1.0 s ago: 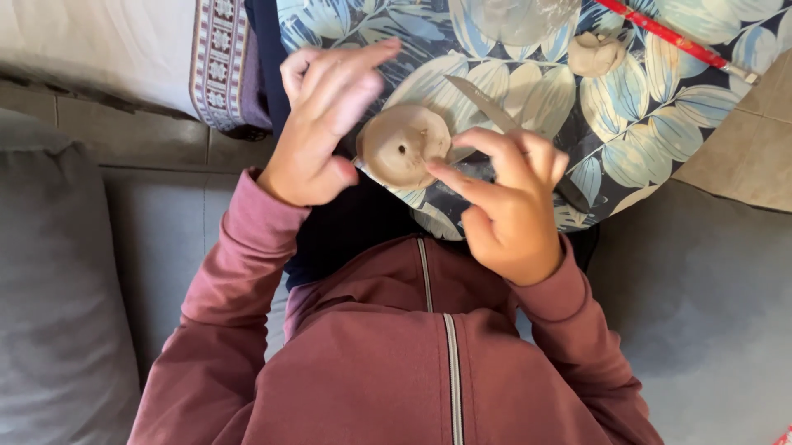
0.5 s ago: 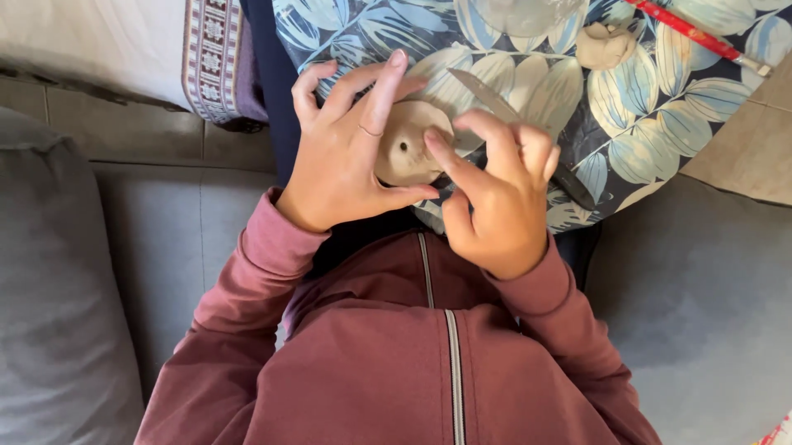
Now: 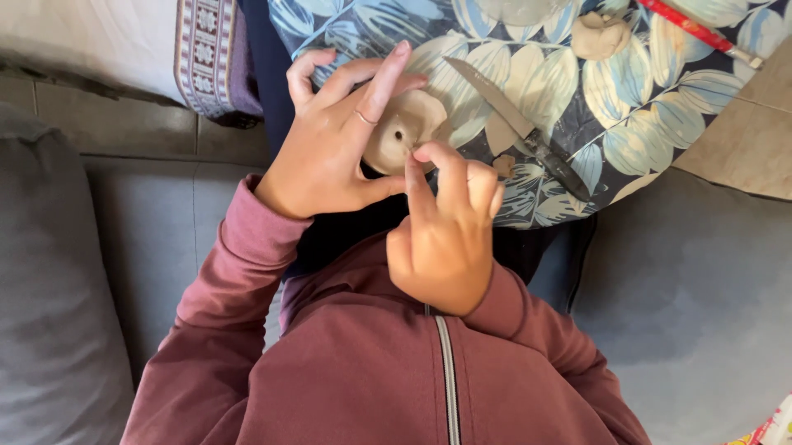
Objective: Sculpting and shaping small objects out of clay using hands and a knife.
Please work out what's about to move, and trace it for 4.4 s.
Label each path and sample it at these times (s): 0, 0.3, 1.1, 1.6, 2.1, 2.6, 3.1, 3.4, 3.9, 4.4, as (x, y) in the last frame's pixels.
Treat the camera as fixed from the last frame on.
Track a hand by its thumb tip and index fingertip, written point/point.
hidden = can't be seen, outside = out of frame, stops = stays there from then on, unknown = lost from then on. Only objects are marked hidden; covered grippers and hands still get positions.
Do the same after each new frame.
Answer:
round clay dish with a center hole: (403, 132) (399, 137) (398, 138) (401, 134) (395, 131) (390, 141) (387, 140) (391, 143) (403, 144) (396, 146)
left hand: (429, 177)/(409, 51) (431, 197)/(396, 52) (415, 186)/(409, 65) (420, 178)/(401, 61) (435, 189)/(350, 68) (429, 180)/(358, 97) (431, 176)/(359, 96) (441, 201)/(332, 78) (413, 153)/(369, 27) (401, 117)/(403, 33)
right hand: (403, 223)/(404, 156) (459, 164)/(425, 104) (461, 189)/(424, 131) (444, 207)/(413, 159) (452, 170)/(404, 128) (386, 155)/(366, 130) (419, 180)/(407, 139) (469, 123)/(434, 54) (482, 154)/(438, 99) (464, 235)/(476, 145)

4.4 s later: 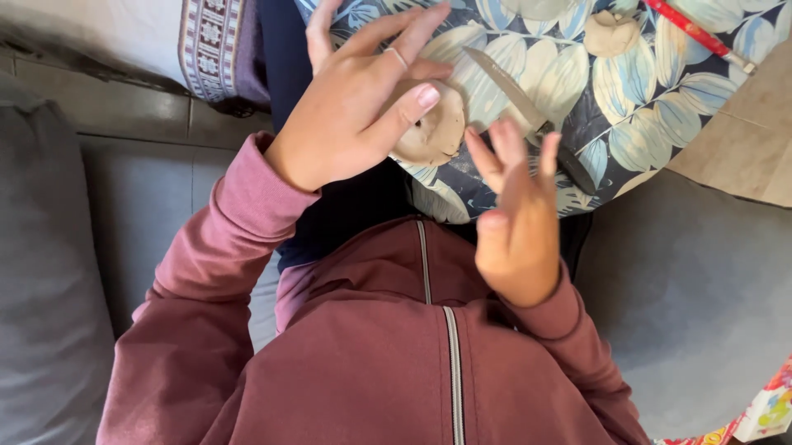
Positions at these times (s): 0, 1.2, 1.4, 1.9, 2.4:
left hand: (432, 90)/(441, 6) (448, 67)/(441, 103) (450, 56)/(450, 79) (452, 36)/(442, 90) (424, 39)/(466, 57)
right hand: (488, 212)/(501, 127) (415, 142)/(427, 75) (415, 148)/(442, 88) (424, 147)/(434, 101) (429, 167)/(433, 121)

